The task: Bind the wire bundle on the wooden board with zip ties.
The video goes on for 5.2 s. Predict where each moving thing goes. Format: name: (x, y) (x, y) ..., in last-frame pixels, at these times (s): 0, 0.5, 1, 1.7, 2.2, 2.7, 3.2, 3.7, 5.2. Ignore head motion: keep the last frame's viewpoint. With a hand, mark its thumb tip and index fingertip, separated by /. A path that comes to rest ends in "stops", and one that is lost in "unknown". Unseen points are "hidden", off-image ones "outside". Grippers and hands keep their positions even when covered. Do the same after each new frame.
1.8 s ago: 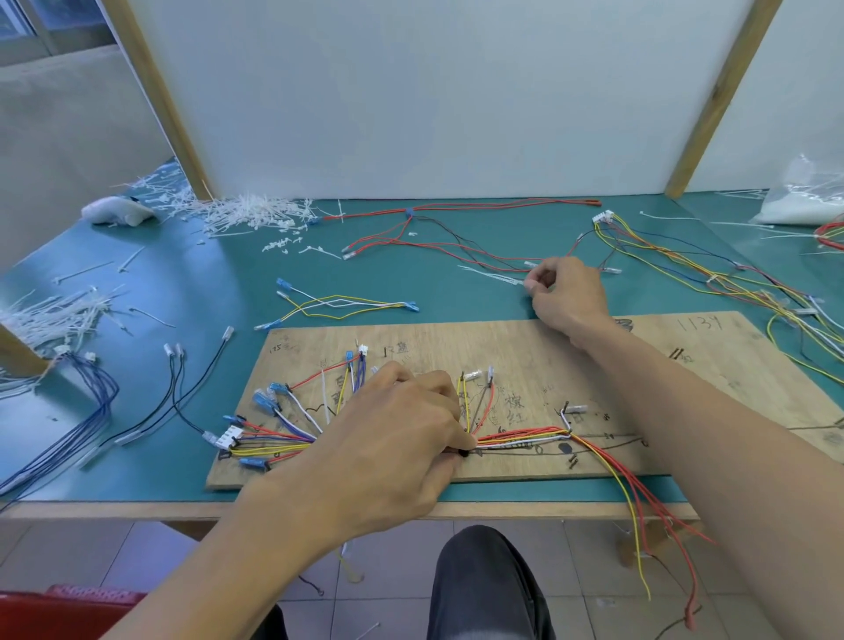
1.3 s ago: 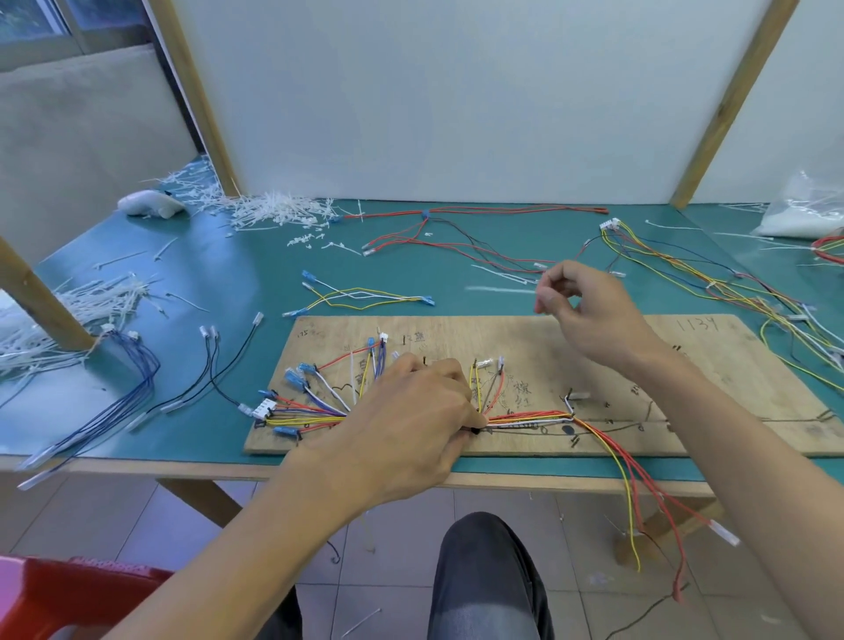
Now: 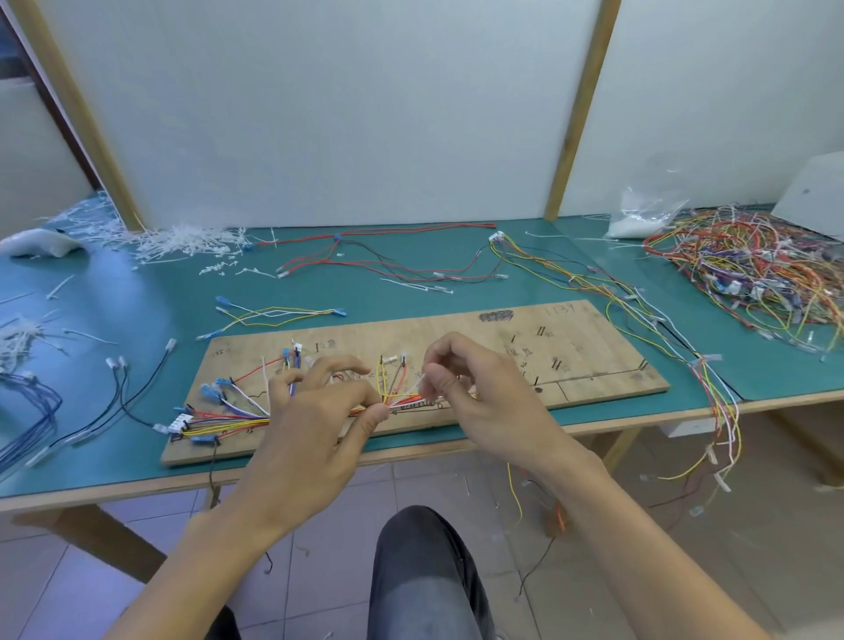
white zip tie: (406, 393) (399, 376) (426, 339) (398, 349) (399, 357) (385, 357) (390, 348) (388, 345) (374, 392)
multicolored wire bundle: (401, 405) (348, 414) (376, 407) (380, 407) (382, 407) (378, 407) (376, 406) (378, 406) (371, 411)
left hand: (381, 403)/(382, 416) (379, 394)/(386, 410) (349, 418)/(349, 418) (365, 402)/(380, 382) (358, 404)/(383, 392) (365, 402)/(379, 395) (365, 404)/(371, 390) (362, 405)/(365, 390) (365, 425)/(370, 426)
right hand: (433, 368)/(432, 376) (395, 373)/(391, 387) (422, 330)/(418, 344) (399, 337)/(401, 355) (399, 340)/(402, 357) (386, 340)/(385, 355) (388, 355)/(382, 350) (385, 363)/(385, 348) (373, 387)/(375, 393)

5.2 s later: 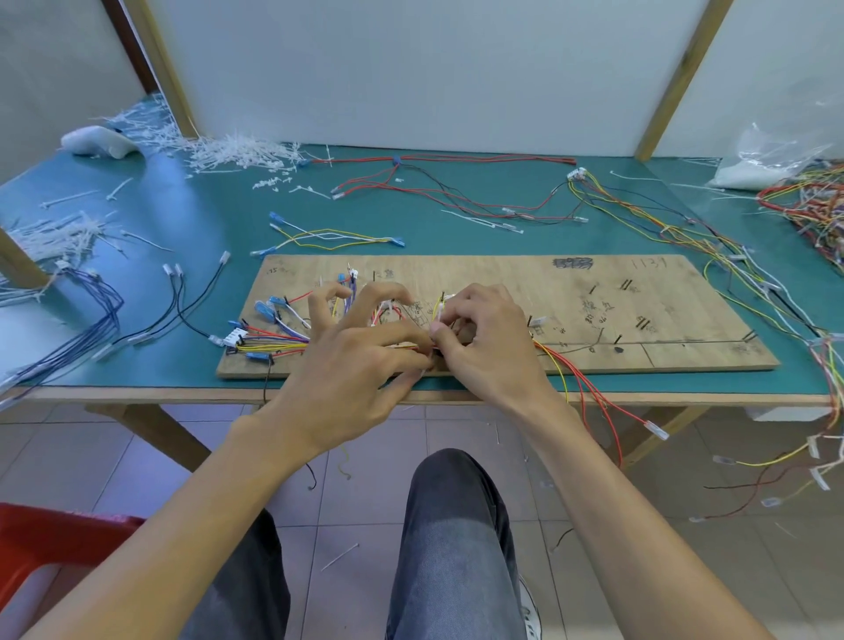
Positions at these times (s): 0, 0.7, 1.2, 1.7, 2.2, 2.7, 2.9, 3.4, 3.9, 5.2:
left hand: (426, 363)/(430, 365) (440, 330)/(410, 308) (436, 323)/(408, 304) (442, 321)/(412, 304) (436, 325)/(410, 305) (435, 325)/(409, 305) (434, 324)/(408, 304) (436, 319)/(407, 301) (437, 321)/(408, 302) (437, 309)/(434, 311)
right hand: (435, 324)/(436, 331) (444, 325)/(438, 311) (443, 326)/(438, 313) (443, 325)/(439, 313) (441, 325)/(438, 315) (443, 326)/(440, 314) (441, 326)/(438, 313) (442, 326)/(437, 315) (443, 324)/(440, 313) (434, 317)/(434, 325)

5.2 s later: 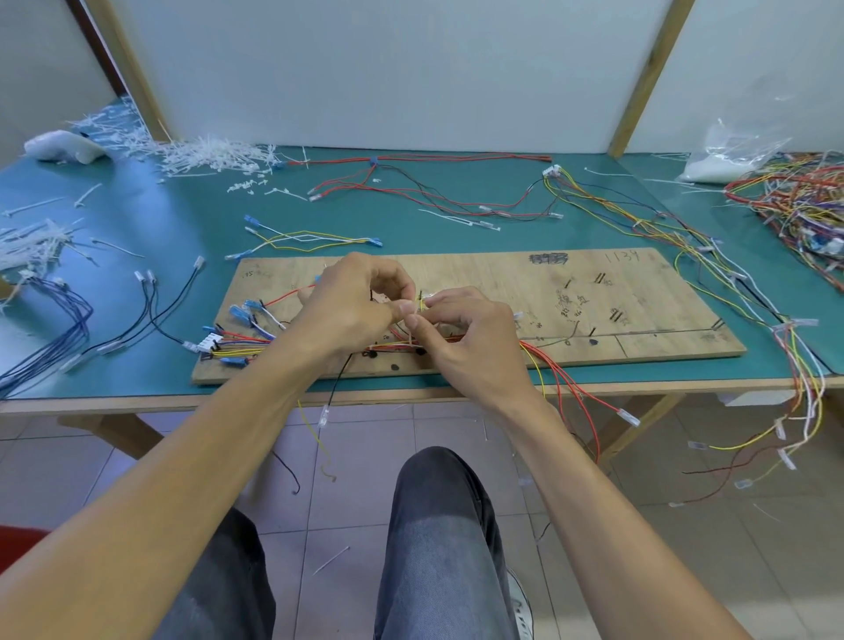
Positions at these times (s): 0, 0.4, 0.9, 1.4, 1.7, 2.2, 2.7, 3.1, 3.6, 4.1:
multicolored wire bundle: (398, 347) (398, 347) (398, 347) (395, 347) (395, 348) (400, 346) (415, 347) (419, 345) (408, 345) (475, 337)
left hand: (413, 307)/(410, 309) (414, 307)/(411, 308) (408, 306)/(411, 306) (410, 292)/(413, 288) (418, 304)/(413, 305) (415, 298)/(414, 301) (410, 315)/(419, 305) (386, 326)/(396, 316) (267, 276)/(328, 240) (435, 366)/(461, 348)
right hand: (410, 315)/(410, 323) (413, 321)/(411, 317) (419, 334)/(420, 332) (416, 340)/(418, 343) (415, 335)/(415, 336) (422, 342)/(414, 339) (464, 327)/(442, 279) (494, 331)/(489, 327) (523, 344)/(497, 332) (528, 342)/(504, 322)

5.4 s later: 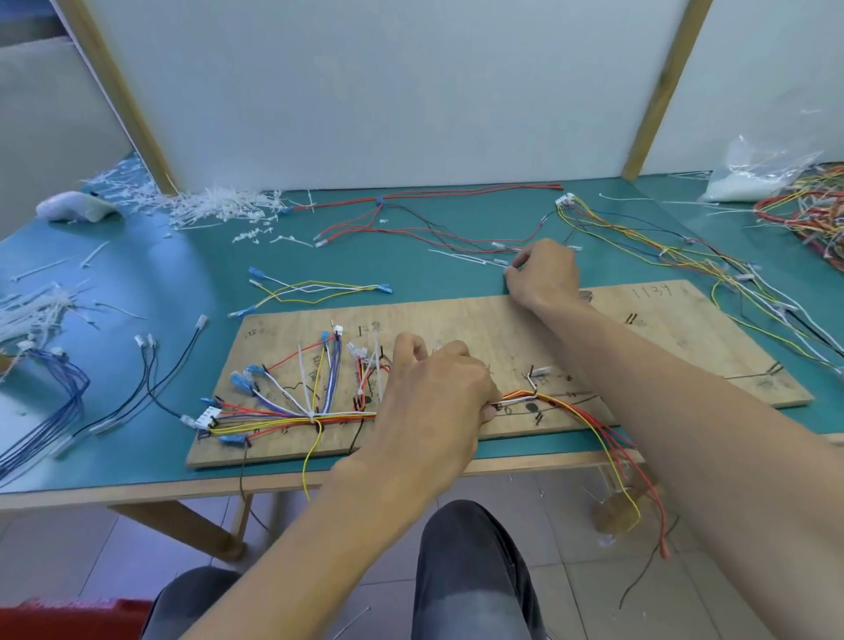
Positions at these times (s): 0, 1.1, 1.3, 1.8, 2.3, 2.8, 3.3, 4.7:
white zip tie: (472, 259) (524, 340) (533, 358) (554, 339) (541, 316) (533, 328) (517, 357) (523, 368)
multicolored wire bundle: (369, 414) (371, 434) (371, 434) (371, 434) (384, 421) (387, 417) (388, 420) (403, 419)
left hand: (495, 396)/(501, 392) (511, 392)/(495, 337) (525, 372)/(502, 363) (542, 364)/(541, 383) (513, 388)/(504, 382) (504, 385)/(503, 382) (506, 384)/(512, 388) (533, 366)/(531, 381)
right hand: (513, 270)/(511, 274) (592, 334)/(571, 329) (595, 337)/(581, 339) (529, 354)/(527, 345) (534, 327)/(533, 330) (525, 336)/(529, 339) (518, 376)/(519, 374) (527, 374)/(524, 366)

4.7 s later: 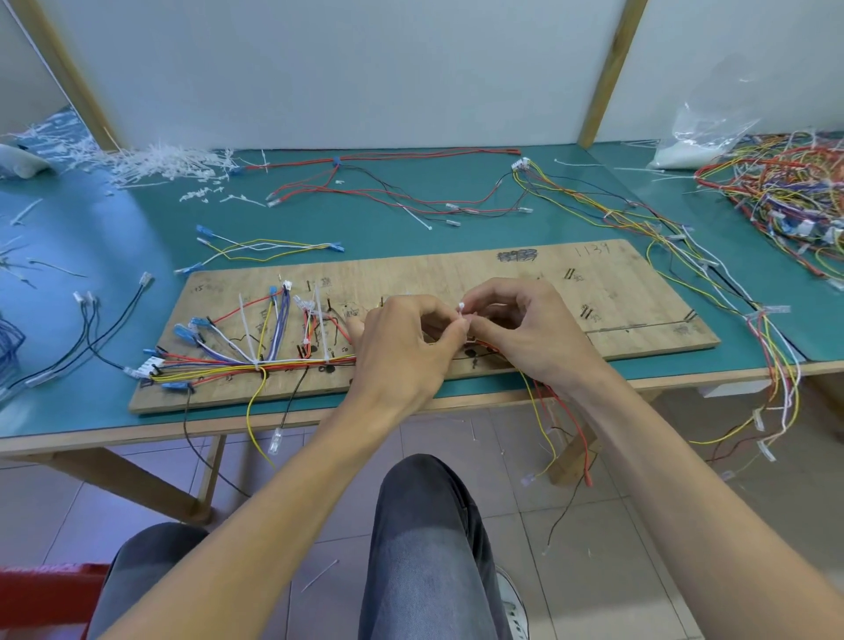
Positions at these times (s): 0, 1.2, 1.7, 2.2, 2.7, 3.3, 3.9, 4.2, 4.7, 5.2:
white zip tie: (462, 315) (465, 326) (465, 328) (458, 324) (464, 313) (468, 307) (480, 306) (469, 310) (472, 305) (467, 322)
multicolored wire bundle: (346, 362) (346, 362) (346, 362) (346, 362) (346, 362) (456, 343) (459, 346) (457, 345) (467, 340) (462, 347)
left hand: (469, 311)/(467, 326) (471, 315)/(419, 305) (466, 314)/(460, 313) (460, 303)/(457, 315) (462, 285)/(463, 299) (449, 275)/(466, 281) (485, 304)/(480, 313) (471, 296)/(468, 304) (463, 344)/(468, 327) (466, 311)/(462, 318)
right hand: (467, 322)/(464, 315) (466, 328)/(464, 322) (459, 340)/(463, 327) (462, 321)/(461, 328) (468, 333)/(467, 332) (475, 338)/(472, 341) (469, 334)/(469, 338) (471, 336)/(469, 340) (494, 334)/(481, 316) (468, 341)/(469, 337)

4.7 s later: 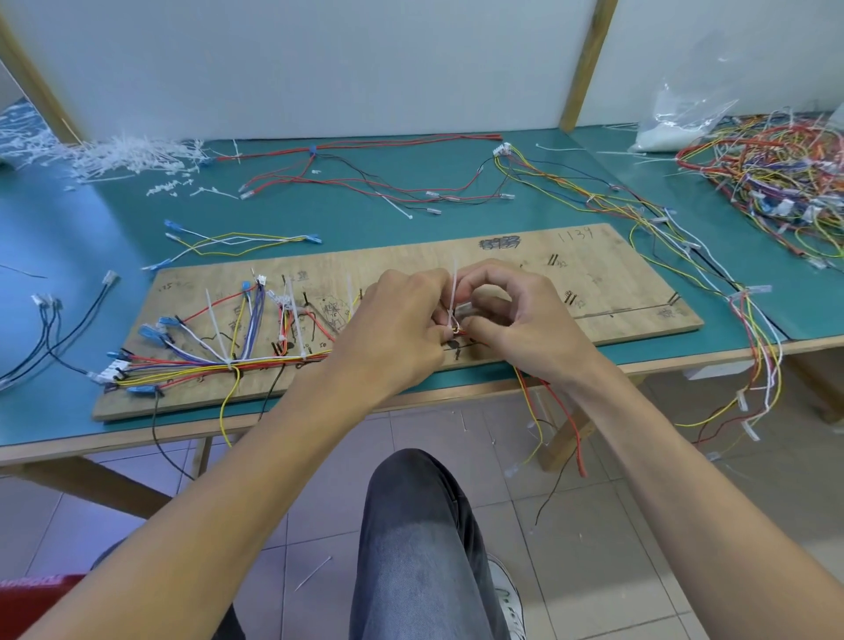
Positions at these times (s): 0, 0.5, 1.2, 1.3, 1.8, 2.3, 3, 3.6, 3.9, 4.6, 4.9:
white zip tie: (454, 294) (449, 313) (447, 299) (447, 300) (447, 308) (443, 292) stops
multicolored wire bundle: (448, 331) (443, 338) (443, 336) (442, 336) (438, 336) (433, 336) (417, 334) (433, 334) (433, 335) (432, 335) (424, 336)
left hand: (446, 335)/(450, 318) (447, 301)/(443, 308) (445, 300)/(441, 303) (444, 298)/(440, 303) (451, 293)/(447, 298) (422, 321)/(430, 318) (401, 308)/(423, 313) (419, 325)/(425, 322) (420, 323)/(424, 320) (412, 326)/(416, 332) (401, 334)/(430, 325)
right hand: (477, 323)/(463, 306) (450, 331)/(451, 328) (446, 327)/(449, 328) (445, 328)/(448, 328) (447, 333)/(451, 328) (443, 328)/(442, 334) (448, 329)/(453, 319) (484, 328)/(482, 335) (470, 332)/(476, 337) (489, 328)/(489, 331) (467, 322)/(450, 310)

